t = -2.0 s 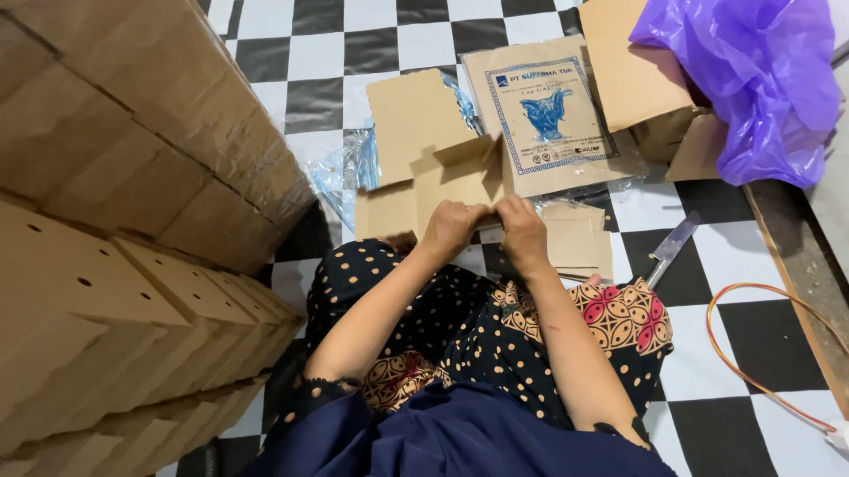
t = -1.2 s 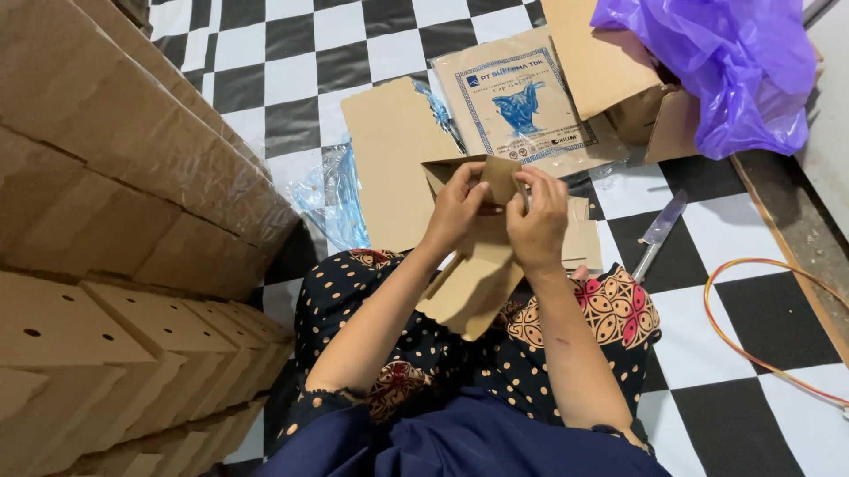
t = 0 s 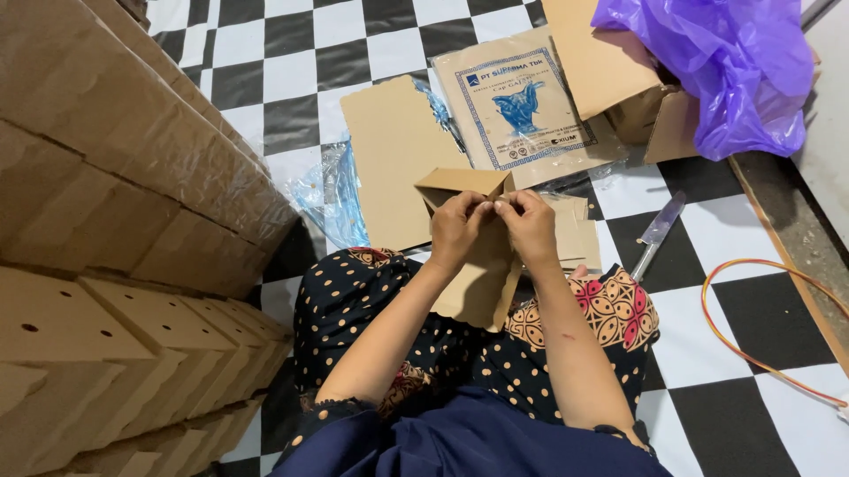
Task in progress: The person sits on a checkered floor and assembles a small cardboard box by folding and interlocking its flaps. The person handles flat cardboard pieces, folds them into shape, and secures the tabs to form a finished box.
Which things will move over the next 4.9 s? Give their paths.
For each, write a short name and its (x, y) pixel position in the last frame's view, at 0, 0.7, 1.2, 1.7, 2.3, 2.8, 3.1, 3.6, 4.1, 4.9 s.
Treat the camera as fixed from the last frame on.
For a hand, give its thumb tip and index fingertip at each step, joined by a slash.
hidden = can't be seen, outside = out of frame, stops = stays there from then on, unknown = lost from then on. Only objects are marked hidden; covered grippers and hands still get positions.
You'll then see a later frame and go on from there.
small brown cardboard box with scalloped lid: (478, 245) (479, 246) (450, 228) (453, 230) (462, 253) (462, 259) (440, 242) (436, 220) (446, 209) (453, 193)
left hand: (492, 203)/(485, 204) (485, 209)/(482, 205) (487, 209)/(492, 203) (475, 217)/(463, 218) (468, 205)/(460, 191) (477, 202)/(465, 216) (432, 178)/(426, 192) (451, 183)/(451, 195) (495, 225)/(480, 207) (458, 231)/(459, 224)
right hand: (495, 206)/(501, 205) (488, 207)/(496, 200) (494, 203)/(492, 198) (489, 204)/(489, 204) (460, 219)/(491, 176) (480, 204)/(494, 182) (465, 240)/(472, 217) (470, 230)/(480, 219) (488, 212)/(484, 202) (480, 213)/(485, 211)

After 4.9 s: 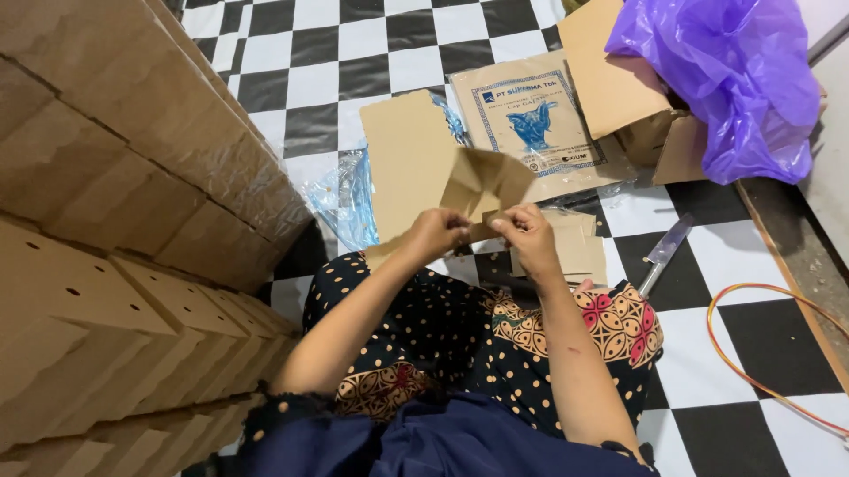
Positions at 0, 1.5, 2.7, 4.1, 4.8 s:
small brown cardboard box with scalloped lid: (467, 201) (445, 218) (457, 207) (446, 223) (446, 232)
left hand: (470, 239)/(471, 233) (481, 232)/(473, 218) (465, 207)/(445, 194) (450, 280)/(450, 283) (433, 244)/(422, 243)
right hand: (493, 222)/(497, 220) (490, 231)/(491, 227) (493, 224)/(477, 222) (513, 210)/(527, 194) (498, 237)/(500, 244)

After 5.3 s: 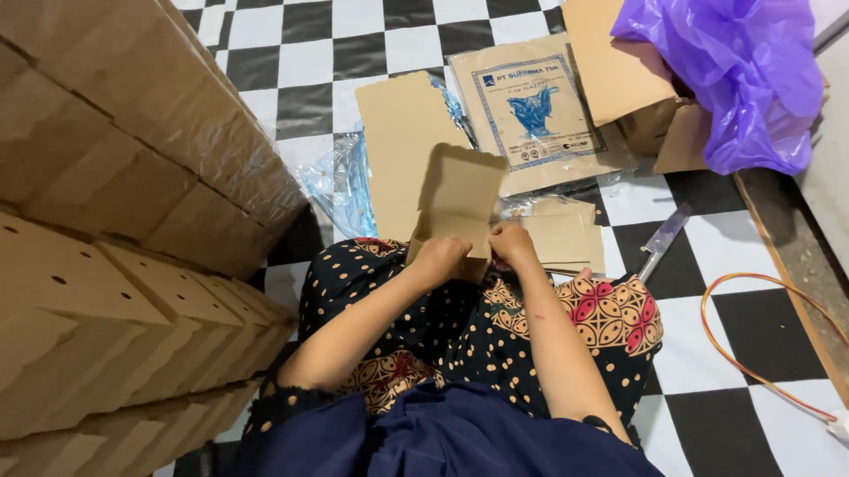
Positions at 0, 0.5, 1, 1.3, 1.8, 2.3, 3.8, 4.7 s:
small brown cardboard box with scalloped lid: (455, 216) (423, 199) (415, 209) (417, 214) (418, 216) (417, 214) (429, 228) (422, 216)
left hand: (459, 256)/(457, 258) (443, 252)/(435, 254) (448, 245)/(447, 252) (452, 243)/(448, 251) (454, 243)/(450, 247) (459, 244)/(453, 244) (453, 252)/(449, 247) (450, 255)/(452, 255)
right hand: (485, 244)/(484, 244) (476, 247)/(493, 210) (461, 244)/(464, 244) (462, 245)/(466, 247) (458, 244)/(460, 245) (465, 245)/(464, 243) (460, 261)/(462, 265) (478, 236)/(494, 217)

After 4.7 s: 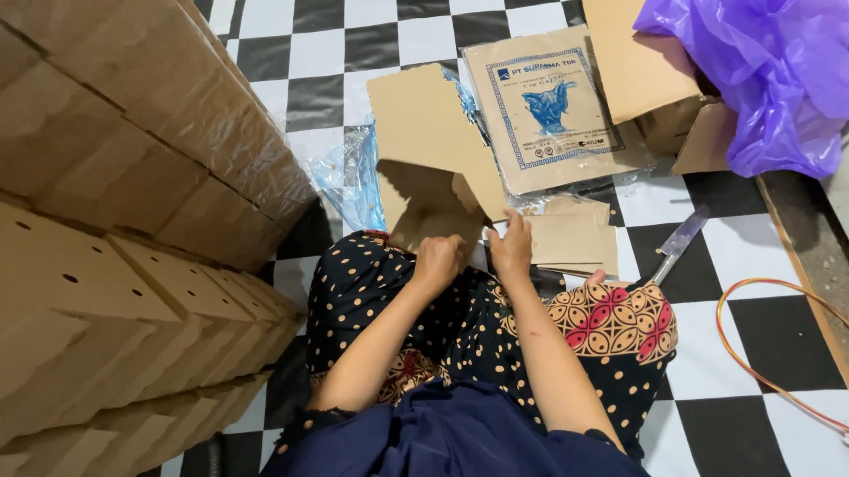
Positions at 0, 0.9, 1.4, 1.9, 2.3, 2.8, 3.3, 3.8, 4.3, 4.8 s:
small brown cardboard box with scalloped lid: (432, 209) (422, 208) (422, 213) (423, 214) (425, 216) (427, 210) (426, 219) (427, 221) (429, 228) (431, 230)
left hand: (461, 250)/(462, 250) (473, 230)/(455, 234) (466, 233)/(452, 238) (472, 230)/(458, 229) (472, 234)/(459, 238) (471, 231)/(461, 237) (472, 235)/(456, 247) (468, 231)/(457, 234) (470, 222)/(466, 218) (472, 233)/(466, 221)
right hand: (490, 231)/(507, 212) (479, 240)/(471, 229) (480, 244)/(494, 227) (479, 240)/(492, 225) (480, 241)/(491, 225) (477, 237)/(490, 224) (478, 238)/(491, 222) (472, 237)/(487, 221) (471, 240)/(483, 220) (476, 239)/(490, 222)

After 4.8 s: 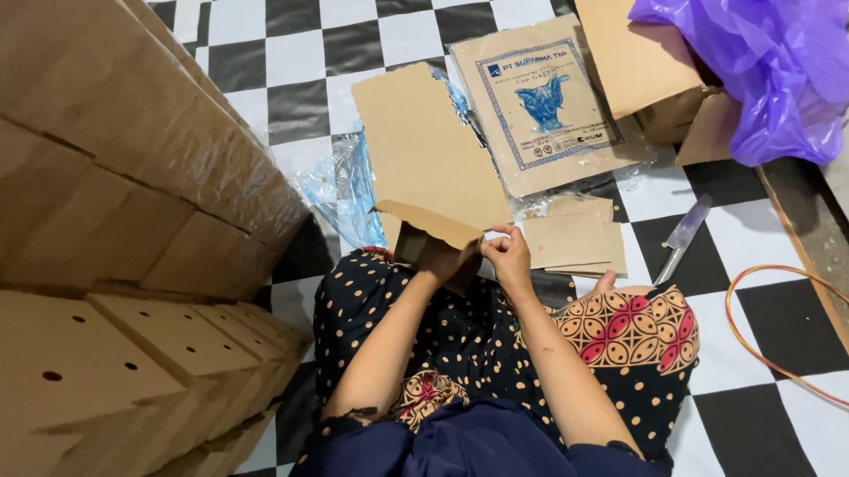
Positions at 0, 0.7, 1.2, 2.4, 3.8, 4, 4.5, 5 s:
small brown cardboard box with scalloped lid: (432, 241) (434, 241) (430, 235) (436, 214) (503, 257) (497, 254) (486, 248) (489, 248)
left hand: (475, 241)/(468, 228) (484, 233)/(466, 229) (486, 244)/(478, 241) (485, 249)/(467, 257) (508, 239)/(497, 233) (504, 239)/(502, 238) (497, 245)/(490, 241) (498, 236)/(492, 236)
right hand: (482, 248)/(494, 229) (489, 248)/(494, 233) (480, 245)/(485, 232) (475, 241)/(485, 220) (519, 239)/(534, 215) (516, 237)/(534, 212) (515, 242)/(521, 220) (510, 238)/(532, 214)

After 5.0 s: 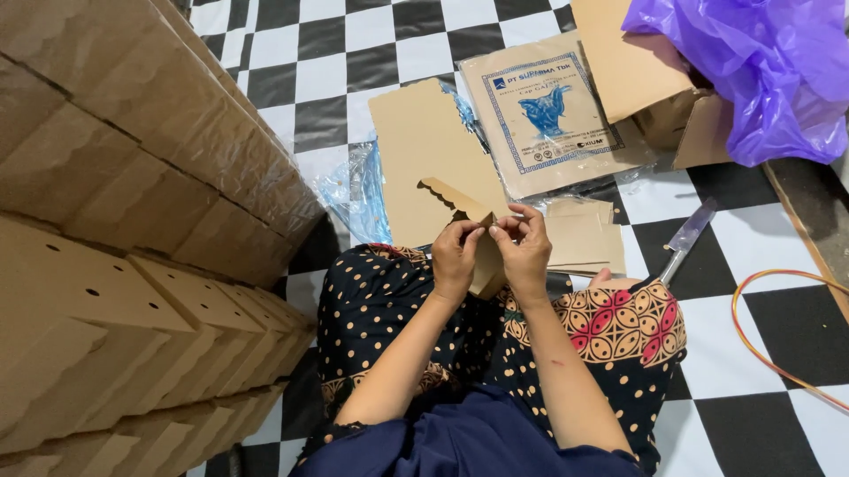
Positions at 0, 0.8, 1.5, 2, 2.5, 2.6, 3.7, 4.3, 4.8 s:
left hand: (482, 228)/(477, 228) (486, 233)/(482, 233) (482, 227)/(480, 227) (492, 233)/(492, 231) (485, 229)/(480, 227) (487, 230)/(481, 228) (490, 223)/(484, 221) (491, 225)/(488, 217) (505, 227)/(495, 225)
right hand: (492, 229)/(511, 206) (492, 235)/(506, 211) (491, 230)/(505, 208) (500, 230)/(517, 206) (491, 228)/(493, 218) (493, 229)/(494, 219) (489, 225)/(500, 214) (488, 230)/(501, 211) (515, 216)/(515, 210)

